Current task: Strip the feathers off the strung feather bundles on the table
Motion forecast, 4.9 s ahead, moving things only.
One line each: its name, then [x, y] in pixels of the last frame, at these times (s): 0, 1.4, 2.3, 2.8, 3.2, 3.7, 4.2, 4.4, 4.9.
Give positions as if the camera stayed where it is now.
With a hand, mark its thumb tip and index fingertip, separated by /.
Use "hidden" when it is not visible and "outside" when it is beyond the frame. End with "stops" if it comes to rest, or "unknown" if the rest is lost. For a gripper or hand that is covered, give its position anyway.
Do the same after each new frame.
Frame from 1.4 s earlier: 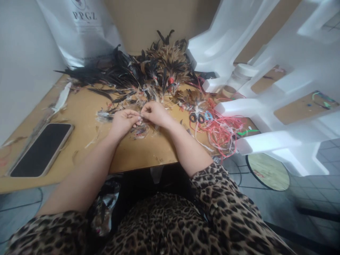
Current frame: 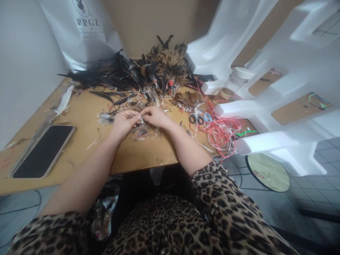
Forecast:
small bunch of brown feathers: [142, 118] [142, 110] [137, 109] [137, 109] [138, 109] [141, 110] [140, 110] [136, 109] [129, 104]
left hand: [142, 117]/[141, 116] [138, 115]/[139, 112] [134, 114]/[135, 111] [135, 115]/[136, 112] [137, 115]/[138, 112] [139, 113]/[140, 111] [139, 114]/[138, 114] [135, 112]/[133, 111] [129, 109]/[128, 108]
right hand: [145, 117]/[141, 118] [141, 111]/[143, 109] [175, 107]/[175, 106] [160, 107]/[158, 106] [154, 110]/[153, 112] [143, 106]/[146, 107] [144, 107]/[145, 108] [153, 106]/[153, 107] [155, 108]/[155, 110]

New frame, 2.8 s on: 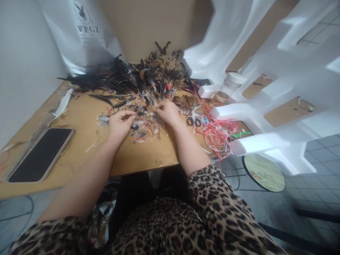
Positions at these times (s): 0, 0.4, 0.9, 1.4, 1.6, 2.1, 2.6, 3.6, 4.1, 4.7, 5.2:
small bunch of brown feathers: [136, 112] [137, 112] [141, 113] [139, 112] [135, 111] [128, 107] [135, 110] [119, 106] [125, 108] [133, 112] [134, 112]
left hand: [134, 117]/[135, 114] [136, 118]/[137, 115] [138, 116]/[139, 114] [138, 117]/[137, 116] [134, 114]/[133, 114] [129, 112]/[127, 111] [135, 115]/[135, 115] [122, 109]/[119, 110] [128, 112]/[126, 112] [132, 116]/[131, 114] [134, 117]/[133, 115]
right hand: [158, 109]/[157, 109] [153, 113]/[152, 114] [142, 109]/[145, 110] [143, 110]/[144, 111] [152, 108]/[152, 110] [154, 111]/[153, 113] [140, 109]/[142, 111] [134, 121]/[137, 123] [141, 113]/[142, 116] [142, 114]/[144, 112] [142, 113]/[141, 111]

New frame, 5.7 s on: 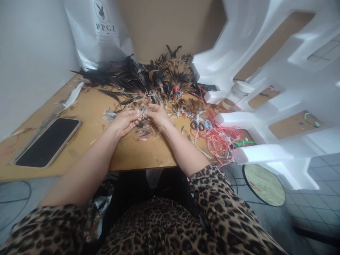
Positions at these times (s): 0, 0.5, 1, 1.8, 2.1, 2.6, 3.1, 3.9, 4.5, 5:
left hand: [142, 116]/[141, 114] [142, 116]/[141, 116] [142, 116]/[142, 116] [143, 115]/[142, 116] [142, 114]/[141, 116] [142, 115]/[142, 116] [144, 116]/[142, 117] [145, 117]/[141, 119] [144, 117]/[143, 119] [145, 120]/[144, 123]
right hand: [144, 112]/[148, 106] [144, 111]/[147, 111] [143, 112]/[146, 112] [142, 112]/[146, 113] [143, 111]/[146, 111] [143, 110]/[147, 112] [142, 112]/[145, 111] [142, 112]/[144, 111] [142, 112]/[145, 113] [141, 115]/[144, 115]

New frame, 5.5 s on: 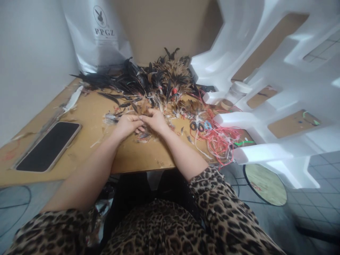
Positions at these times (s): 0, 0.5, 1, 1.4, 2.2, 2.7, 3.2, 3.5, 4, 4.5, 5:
left hand: [145, 123]/[146, 123] [144, 121]/[145, 122] [138, 114]/[139, 114] [135, 113]/[136, 112] [137, 114]/[137, 113] [139, 114]/[140, 117] stops

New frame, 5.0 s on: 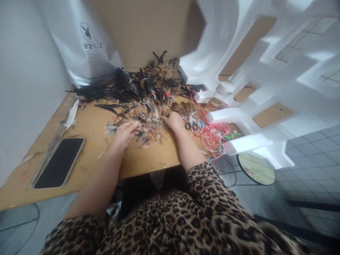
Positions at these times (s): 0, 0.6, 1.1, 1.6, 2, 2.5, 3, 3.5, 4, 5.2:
right hand: [164, 117]/[166, 118] [153, 114]/[156, 118] [145, 118]/[145, 119] [145, 119]/[144, 117] [144, 117]/[147, 122] [143, 120]/[146, 123] [142, 122]/[144, 124] [138, 127]/[140, 126] [142, 127]/[142, 129] [150, 123]/[147, 121]

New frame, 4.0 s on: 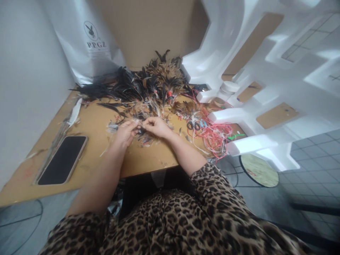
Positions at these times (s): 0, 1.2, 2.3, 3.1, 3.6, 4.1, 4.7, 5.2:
left hand: [139, 121]/[138, 123] [136, 120]/[135, 121] [142, 123]/[142, 125] [141, 123]/[141, 124] [140, 123]/[140, 123] [142, 123]/[143, 124] [145, 128]/[146, 131] [146, 127]/[147, 128]
right hand: [144, 126]/[144, 128] [152, 122]/[149, 120] [146, 124]/[146, 125] [148, 115]/[150, 115] [140, 126]/[142, 123] [143, 121]/[144, 121] [143, 125]/[146, 127] [143, 123]/[148, 125]

